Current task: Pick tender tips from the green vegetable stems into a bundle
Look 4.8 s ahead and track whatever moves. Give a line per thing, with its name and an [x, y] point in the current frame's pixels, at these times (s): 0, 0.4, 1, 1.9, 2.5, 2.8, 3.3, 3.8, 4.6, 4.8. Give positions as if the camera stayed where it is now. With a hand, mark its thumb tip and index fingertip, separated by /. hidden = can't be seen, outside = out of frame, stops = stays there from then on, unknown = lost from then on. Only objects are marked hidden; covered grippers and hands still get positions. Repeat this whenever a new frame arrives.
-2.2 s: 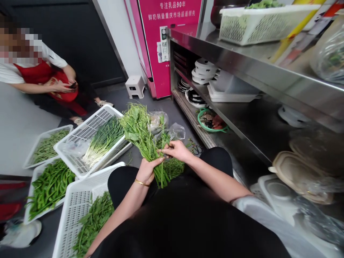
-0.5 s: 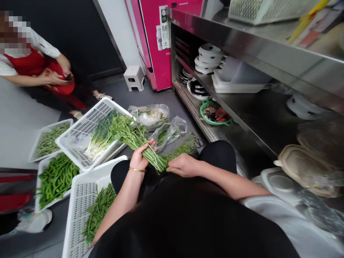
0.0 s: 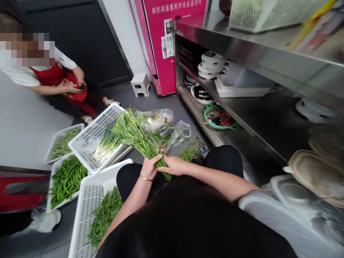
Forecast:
bundle of leafy green stems: [140, 140] [141, 145] [146, 144] [148, 142] [146, 143] [154, 142] [147, 144] [152, 145] [150, 144] [156, 145]
thin green tendrils: hidden hidden hidden hidden hidden hidden hidden hidden [284, 149] [211, 131]
left hand: [162, 157]/[161, 152] [161, 167]/[162, 162] [157, 164]/[158, 160] [159, 166]/[160, 163] [156, 166]/[158, 162] [160, 166]/[162, 161] [161, 159]/[161, 153] [159, 157]/[162, 154] [159, 158]/[157, 157] [165, 159]/[164, 158]
right hand: [159, 169]/[160, 160] [163, 180]/[166, 175] [167, 143]/[170, 148] [174, 137]/[173, 136] [176, 138]/[182, 141] [181, 138]/[186, 142] [186, 155]/[190, 157] [162, 146]/[166, 148] [297, 155]/[269, 157] [204, 142]/[204, 139]

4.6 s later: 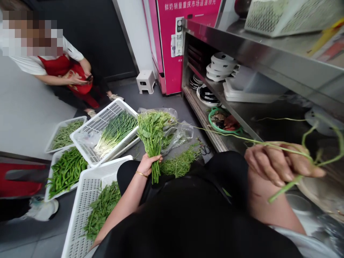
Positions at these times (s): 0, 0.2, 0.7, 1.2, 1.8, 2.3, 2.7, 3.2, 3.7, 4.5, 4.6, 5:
bundle of leafy green stems: [154, 142] [160, 143] [162, 146] [158, 145] [165, 143] [166, 144] [165, 145] [167, 145] [168, 146] [151, 145] [153, 146] [157, 145]
thin green tendrils: [301, 159] [222, 134] [179, 139] [205, 144] [180, 133] [187, 134] [180, 145] [179, 141] [200, 133] [248, 117] [227, 120] [182, 140]
left hand: [162, 157]/[160, 155] [168, 159]/[167, 157] [165, 158]/[169, 158] [165, 160]/[167, 158] [175, 164]/[171, 159] [169, 159]/[171, 159] [171, 161]/[170, 159] [173, 162]/[170, 160] [172, 164]/[169, 162] [152, 164]/[151, 162] [155, 164]/[154, 163] [163, 165]/[159, 163]
right hand: [316, 167]/[282, 165] [213, 145]/[212, 141] [171, 144]/[174, 146] [204, 144]/[206, 146] [171, 137]/[171, 137] [177, 139]/[176, 139] [172, 148]/[173, 149] [171, 145]/[172, 143] [176, 145]/[176, 144] [255, 123]/[257, 124] [228, 130]/[229, 128] [179, 144]/[177, 143]

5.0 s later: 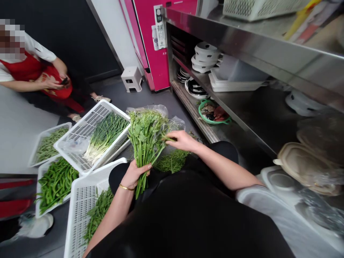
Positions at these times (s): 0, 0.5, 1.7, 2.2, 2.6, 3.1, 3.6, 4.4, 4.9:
bundle of leafy green stems: [146, 146] [147, 146] [151, 147] [154, 149] [161, 147] [137, 150] [144, 136] [150, 137] [156, 141]
left hand: [153, 166]/[150, 164] [153, 166]/[149, 164] [154, 169]/[157, 167] [151, 164]/[155, 166] [160, 169]/[161, 172] [137, 171]/[138, 172] [154, 149]/[155, 149] [167, 157]/[166, 153] [165, 162]/[164, 158]
right hand: [167, 142]/[165, 141] [170, 142]/[169, 143] [168, 136]/[165, 129] [179, 130]/[177, 128] [187, 124]/[185, 124] [189, 136]/[190, 136] [156, 170]/[156, 159] [164, 165]/[170, 162] [166, 147]/[169, 147]

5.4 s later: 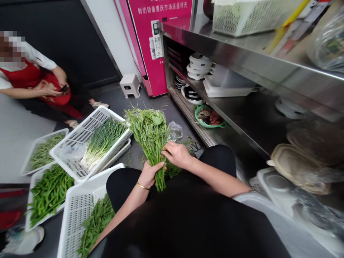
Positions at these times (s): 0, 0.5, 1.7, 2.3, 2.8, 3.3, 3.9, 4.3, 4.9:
bundle of leafy green stems: [151, 142] [153, 143] [147, 148] [137, 150] [137, 146] [138, 148] [145, 150] [131, 150] [139, 153]
left hand: [165, 163]/[163, 160] [163, 165]/[163, 162] [160, 158]/[158, 159] [152, 154]/[151, 155] [146, 162]/[147, 160] [148, 166]/[150, 162] [151, 167]/[152, 164] [148, 164]/[146, 160] [152, 169]/[150, 164]
right hand: [164, 153]/[165, 152] [179, 126]/[183, 129] [162, 163]/[164, 164] [163, 178]/[162, 179] [161, 149]/[160, 144] [152, 144]/[155, 145] [163, 138]/[163, 139] [178, 151]/[179, 151] [160, 156]/[162, 157]

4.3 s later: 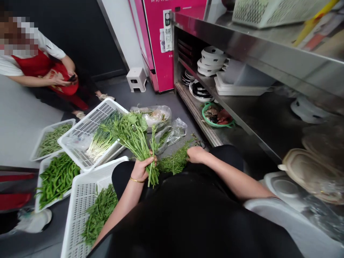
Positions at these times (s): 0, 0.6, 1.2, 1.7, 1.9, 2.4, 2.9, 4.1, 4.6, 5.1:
bundle of leafy green stems: [138, 143] [145, 147] [134, 143] [133, 148] [132, 151] [146, 148] [143, 148] hidden [149, 145] [151, 141]
left hand: [154, 159]/[152, 154] [158, 164]/[156, 158] [156, 163]/[152, 162] unknown
right hand: [184, 148]/[185, 148] [167, 152]/[168, 153] [153, 156]/[158, 155] [116, 160]/[116, 160] [154, 157]/[155, 157] [165, 164]/[167, 165] [171, 139]/[171, 141] [134, 156]/[144, 156] [163, 153]/[167, 157] [171, 138]/[174, 140]

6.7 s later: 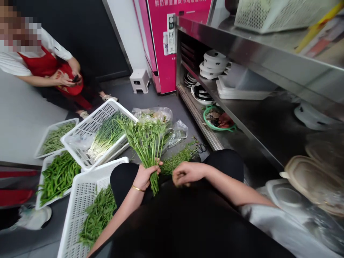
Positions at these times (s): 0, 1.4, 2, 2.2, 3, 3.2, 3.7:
bundle of leafy green stems: [147, 148] [157, 145] [152, 149] [156, 146] [155, 147] [154, 147] [157, 149]
left hand: [160, 167]/[159, 161] [161, 167]/[159, 169] [159, 167]/[159, 169] [163, 167]/[162, 168] [163, 168]/[161, 165] [162, 168]/[161, 166] [164, 172]/[161, 173]
right hand: [177, 183]/[177, 183] [187, 145]/[189, 141] [192, 148]/[195, 149] [168, 146]/[171, 147] [168, 151]/[172, 151] [168, 150]/[172, 152] [177, 133]/[180, 137]

